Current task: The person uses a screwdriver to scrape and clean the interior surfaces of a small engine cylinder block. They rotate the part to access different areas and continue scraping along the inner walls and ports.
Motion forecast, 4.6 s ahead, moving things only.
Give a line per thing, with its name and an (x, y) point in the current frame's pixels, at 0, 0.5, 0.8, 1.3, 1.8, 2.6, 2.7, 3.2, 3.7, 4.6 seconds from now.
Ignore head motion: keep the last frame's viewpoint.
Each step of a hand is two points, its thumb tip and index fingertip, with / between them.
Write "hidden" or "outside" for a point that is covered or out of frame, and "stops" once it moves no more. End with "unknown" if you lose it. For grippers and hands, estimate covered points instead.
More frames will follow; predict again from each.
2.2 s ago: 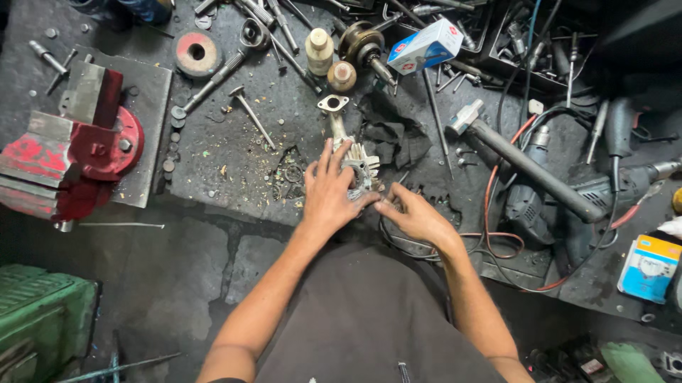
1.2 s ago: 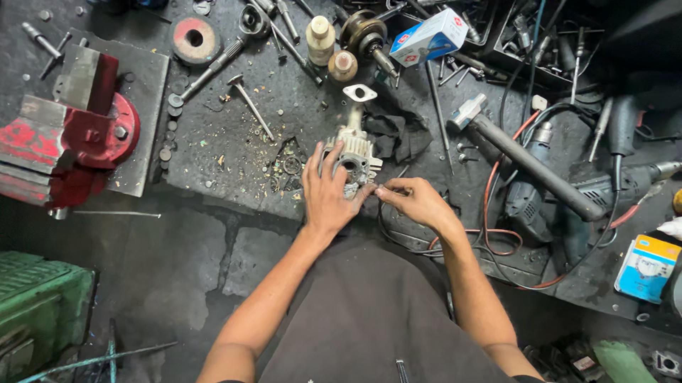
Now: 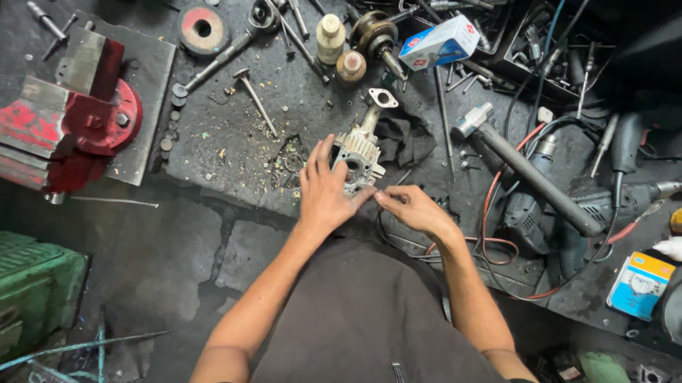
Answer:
small metal scraping tool: (386, 194) (387, 187) (386, 181) (390, 183) stops
left hand: (373, 187)/(345, 174) (372, 181)/(346, 171) (372, 176)/(345, 152) (377, 177)/(355, 130) (379, 176)/(351, 130) (380, 178)/(350, 129) (380, 175)/(349, 127) (381, 174)/(353, 130) (382, 178)/(354, 131) (379, 178)/(361, 136)
right hand: (378, 194)/(383, 204) (378, 186)/(383, 196) (379, 185)/(381, 190) (383, 185)/(386, 195) (386, 182)/(388, 192) (386, 179)/(391, 187) (385, 180)/(389, 187) (389, 179)/(392, 186) (388, 183)/(390, 195) (387, 188)/(385, 200)

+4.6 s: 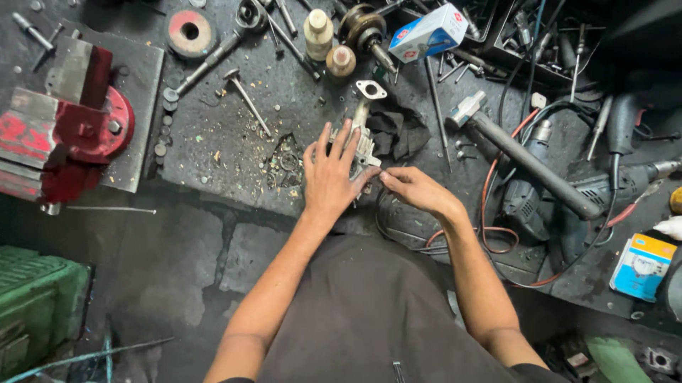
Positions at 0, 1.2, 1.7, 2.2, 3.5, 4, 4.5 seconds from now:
silver engine cylinder head: (356, 151) (354, 150) (352, 148) (351, 150) (341, 167) stops
small metal scraping tool: (388, 172) (389, 163) (388, 163) (387, 167) (362, 208) (372, 194) (368, 204)
left hand: (374, 170)/(353, 129) (376, 161)/(357, 129) (374, 165)/(361, 131) (375, 163)/(360, 130) (317, 154)/(308, 134) stops
right hand: (383, 179)/(383, 192) (382, 169)/(384, 182) (383, 166)/(386, 183) (381, 169)/(383, 181) (364, 215)/(368, 208) (367, 198)/(369, 192) (373, 198)/(374, 191)

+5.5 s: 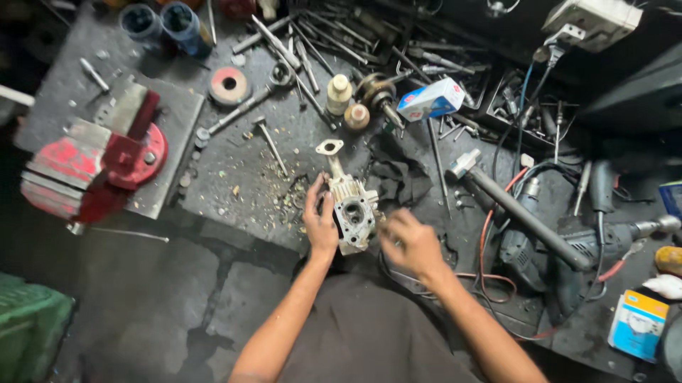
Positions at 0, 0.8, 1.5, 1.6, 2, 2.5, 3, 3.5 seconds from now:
left hand: (329, 196)/(323, 177) (337, 187)/(334, 168) stops

